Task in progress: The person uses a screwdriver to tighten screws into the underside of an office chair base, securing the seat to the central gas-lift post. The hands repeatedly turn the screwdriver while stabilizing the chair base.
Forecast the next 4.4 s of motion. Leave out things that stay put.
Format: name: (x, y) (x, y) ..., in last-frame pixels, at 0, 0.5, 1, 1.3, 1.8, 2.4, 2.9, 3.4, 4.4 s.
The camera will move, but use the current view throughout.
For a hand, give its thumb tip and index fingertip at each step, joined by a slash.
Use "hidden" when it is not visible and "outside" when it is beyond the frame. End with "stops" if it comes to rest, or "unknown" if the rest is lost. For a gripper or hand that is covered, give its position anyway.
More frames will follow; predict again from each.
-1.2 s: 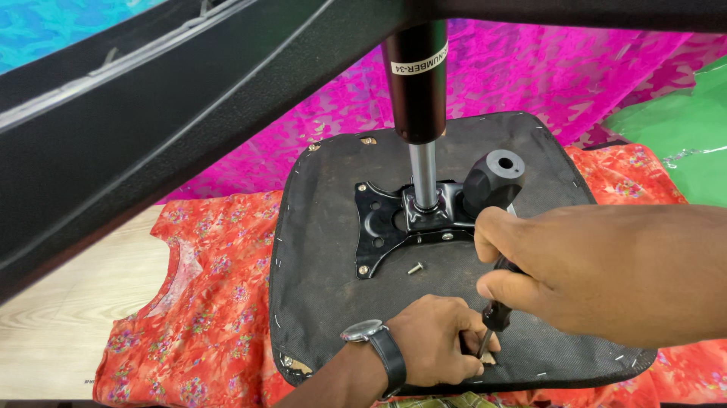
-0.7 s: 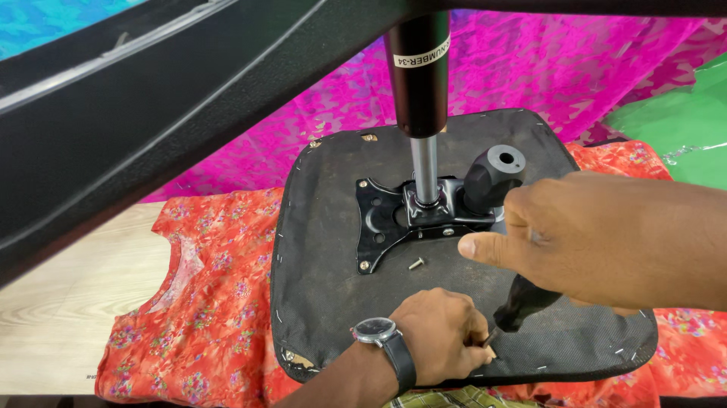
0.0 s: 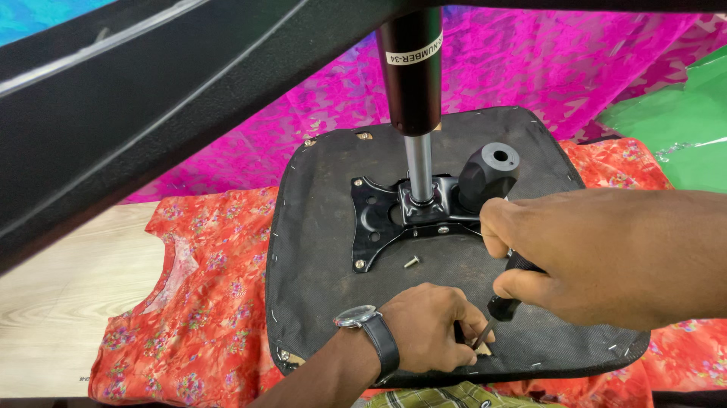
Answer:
black-handled screwdriver: (505, 301) (479, 285) (501, 298) (501, 306) (501, 291) (494, 300) (517, 303) (492, 297) (498, 289)
left hand: (470, 357)/(470, 352) (480, 356)/(476, 352) (470, 364)/(476, 347) (475, 357)/(476, 356) (486, 354)/(471, 344) (468, 354)/(474, 350) (479, 358)/(478, 347) (480, 357)/(468, 350) (489, 359)/(463, 346)
right hand: (510, 290)/(520, 257) (465, 259)/(547, 275) (499, 253)/(536, 264) (522, 293)/(517, 258) (491, 263)/(524, 268) (519, 287)/(508, 260) (481, 253)/(531, 246) (485, 276)/(515, 258) (462, 241)/(541, 266)

